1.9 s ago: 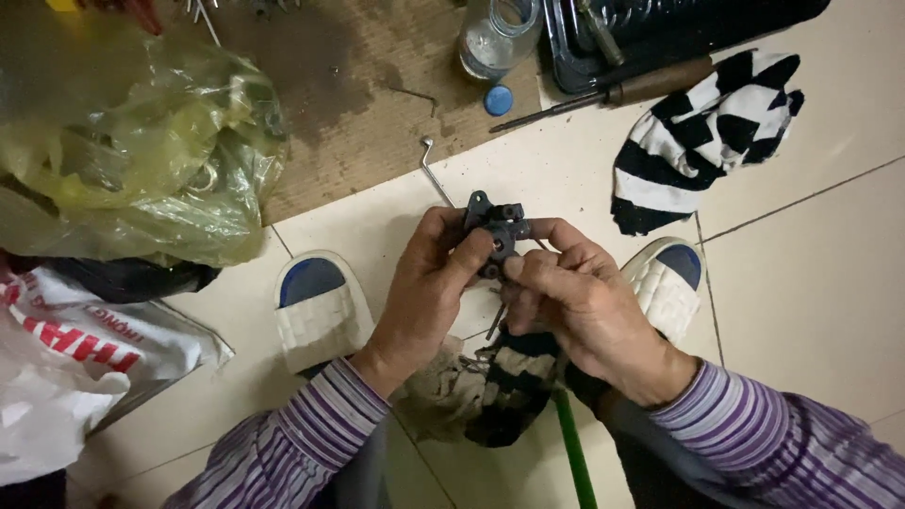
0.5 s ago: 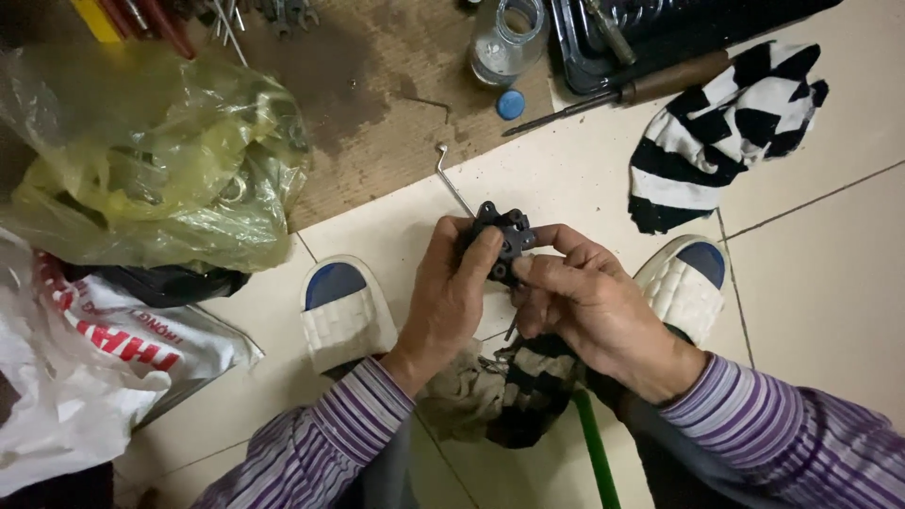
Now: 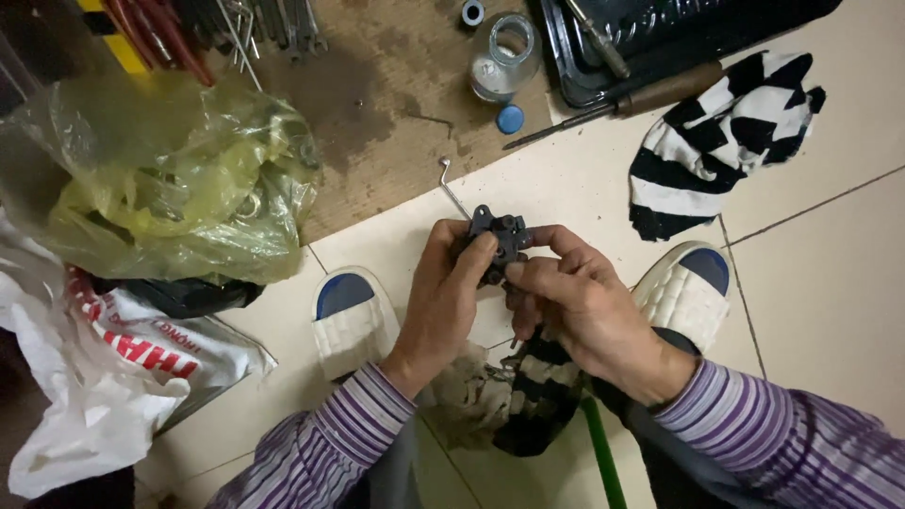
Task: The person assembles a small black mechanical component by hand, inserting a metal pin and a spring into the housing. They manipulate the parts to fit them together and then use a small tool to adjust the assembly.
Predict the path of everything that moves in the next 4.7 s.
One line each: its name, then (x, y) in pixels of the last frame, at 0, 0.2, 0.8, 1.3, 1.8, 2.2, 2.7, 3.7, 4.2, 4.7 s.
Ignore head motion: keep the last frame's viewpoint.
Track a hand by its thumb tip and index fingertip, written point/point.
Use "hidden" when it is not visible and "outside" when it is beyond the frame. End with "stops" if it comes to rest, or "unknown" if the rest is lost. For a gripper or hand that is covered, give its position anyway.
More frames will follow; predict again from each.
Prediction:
left hand: (486, 231)/(490, 241) (484, 232)/(488, 211) (481, 228)/(490, 208) (477, 220)/(493, 213) (480, 224)/(492, 220) (501, 241)/(498, 218) (474, 224)/(491, 209) (478, 228)/(493, 219) (482, 231)/(492, 228) (478, 227)/(491, 227)
right hand: (511, 268)/(509, 242) (510, 267)/(506, 242) (509, 263)/(505, 241) (506, 256)/(504, 233) (504, 255)/(501, 234) (499, 256)/(503, 233) (499, 255)/(500, 223) (512, 259)/(509, 207) (505, 263)/(500, 211) (506, 265)/(502, 210)

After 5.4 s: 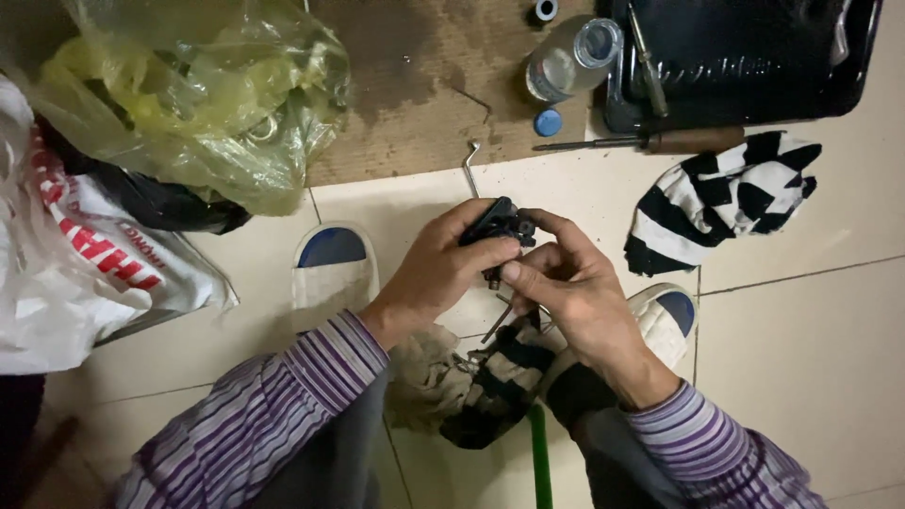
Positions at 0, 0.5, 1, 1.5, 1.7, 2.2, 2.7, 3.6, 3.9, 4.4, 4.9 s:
black mechanical housing: (496, 229) (490, 230) (493, 223) (511, 222) (512, 227) (518, 228) (519, 224) (514, 224) stops
small black cover plate: (518, 238) (512, 240) (517, 234) (533, 232) (533, 237) (533, 235) (536, 232) (528, 231) stops
left hand: (513, 241)/(513, 218) (505, 240)/(499, 220) (508, 233)/(506, 211) (526, 230)/(530, 195) (516, 224)/(526, 199) (512, 217)/(533, 197) (516, 219)/(532, 198) (511, 219)/(526, 197) (507, 223)/(525, 201) (505, 221)/(517, 200) (504, 222)/(515, 202)
right hand: (504, 270)/(525, 213) (502, 273)/(516, 219) (502, 255)/(529, 212) (521, 252)/(543, 201) (521, 256)/(541, 204) (527, 251)/(541, 207) (527, 243)/(537, 205) (515, 241)/(527, 199) (518, 249)/(531, 205) (512, 240)/(521, 206) (513, 242)/(521, 213)

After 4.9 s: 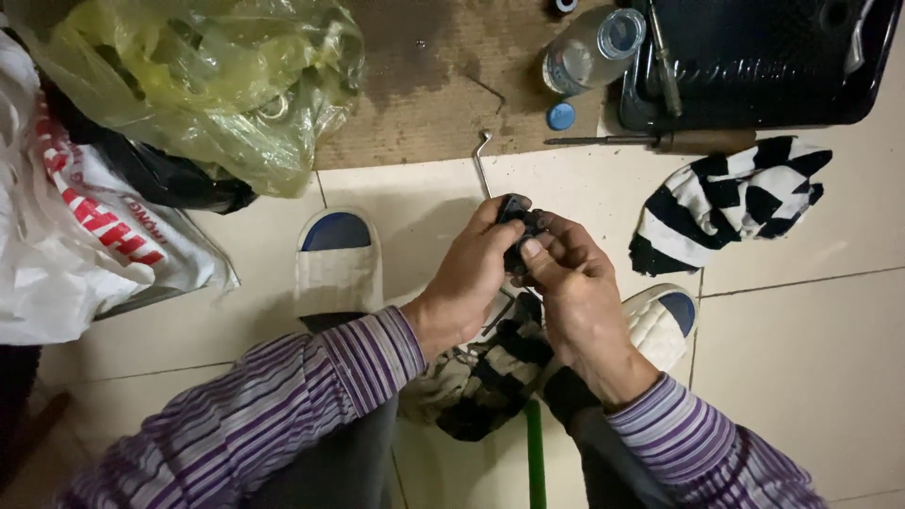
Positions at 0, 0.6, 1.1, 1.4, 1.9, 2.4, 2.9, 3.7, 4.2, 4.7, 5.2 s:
black mechanical housing: (518, 228) (529, 230) (531, 234) (531, 231) (533, 228) (536, 230) (531, 225) (524, 225) stops
small black cover plate: (533, 233) (546, 236) (553, 238) (553, 237) (557, 236) (561, 239) (559, 239) (557, 243) (556, 241) (557, 242) (595, 245)
left hand: (514, 221)/(525, 202) (530, 226)/(546, 193) (535, 257)/(545, 201) (536, 257)/(540, 196) (540, 256)/(541, 191) (531, 247)/(540, 197) (532, 233)/(534, 198) (536, 233)/(530, 197) (536, 232)/(529, 198) (535, 232)/(525, 197) (524, 226)/(516, 193)
right hand: (524, 242)/(531, 213) (543, 248)/(555, 211) (558, 257)/(576, 210) (561, 256)/(579, 223) (552, 263)/(567, 237) (546, 262)/(566, 235) (555, 257)/(566, 225) (543, 254)/(559, 226) (541, 253)/(556, 226) (540, 255)/(556, 229) (608, 239)/(590, 213)

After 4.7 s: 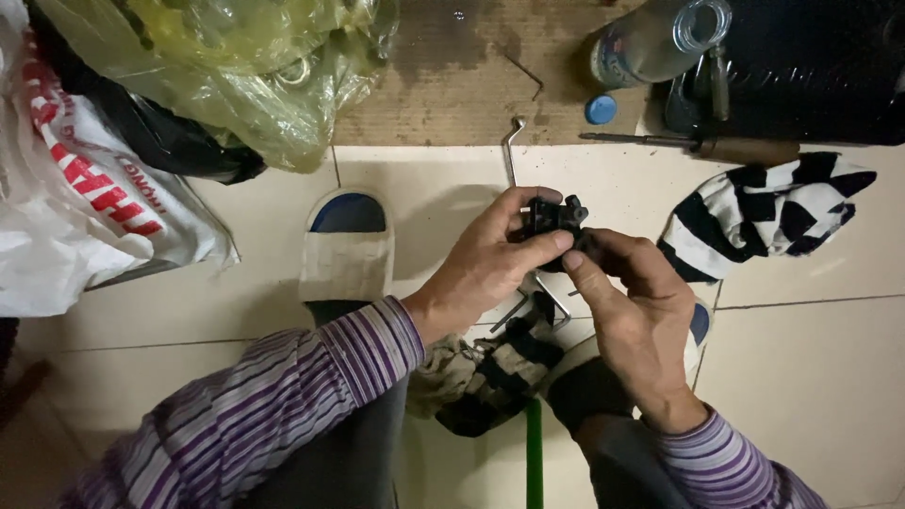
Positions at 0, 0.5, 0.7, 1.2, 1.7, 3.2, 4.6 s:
black mechanical housing: (552, 225) (549, 223) (550, 224) (556, 230) (561, 226) (561, 235) (563, 242)
small black cover plate: (588, 246) (628, 253) (626, 257) (631, 268) (628, 260) (627, 269) (614, 266)
left hand: (567, 234)/(556, 196) (555, 227)/(546, 190) (558, 228)/(550, 191) (568, 238)/(562, 196) (566, 263)/(566, 189) (554, 265)/(560, 192) (550, 270)/(564, 208)
right hand: (569, 259)/(588, 233) (644, 248)/(625, 219) (630, 246)/(619, 238) (593, 251)/(595, 241) (599, 250)/(597, 248) (599, 269)/(592, 271) (595, 271)/(594, 272)

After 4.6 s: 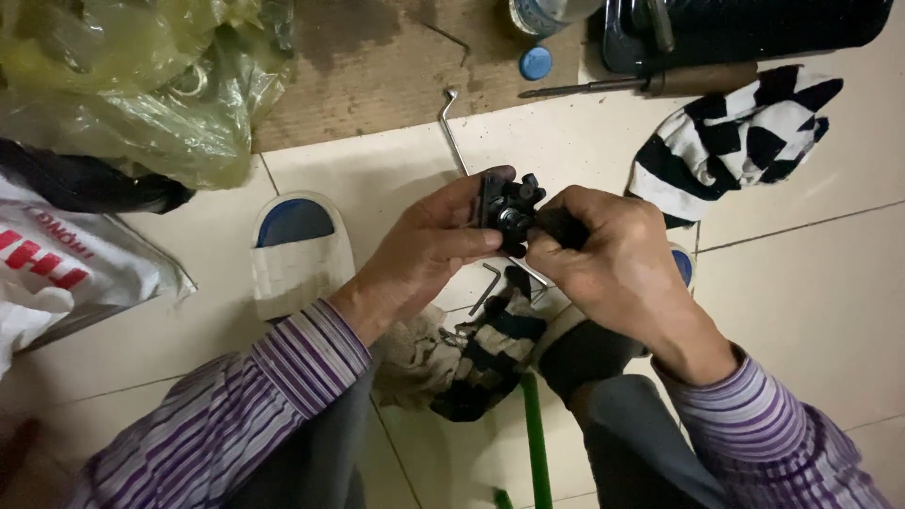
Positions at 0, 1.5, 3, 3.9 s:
right hand: (544, 235)/(544, 236) (535, 235)/(533, 227) (531, 231)/(535, 228) (527, 236)/(533, 219)

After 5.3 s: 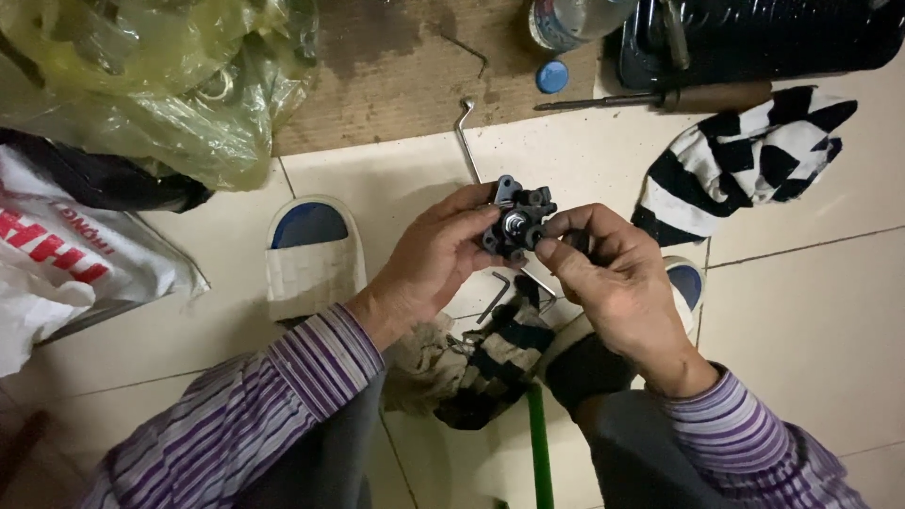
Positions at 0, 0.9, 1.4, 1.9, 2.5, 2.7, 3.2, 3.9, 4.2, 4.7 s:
left hand: (495, 207)/(511, 186) (503, 212)/(514, 192) (505, 215)/(516, 197) stops

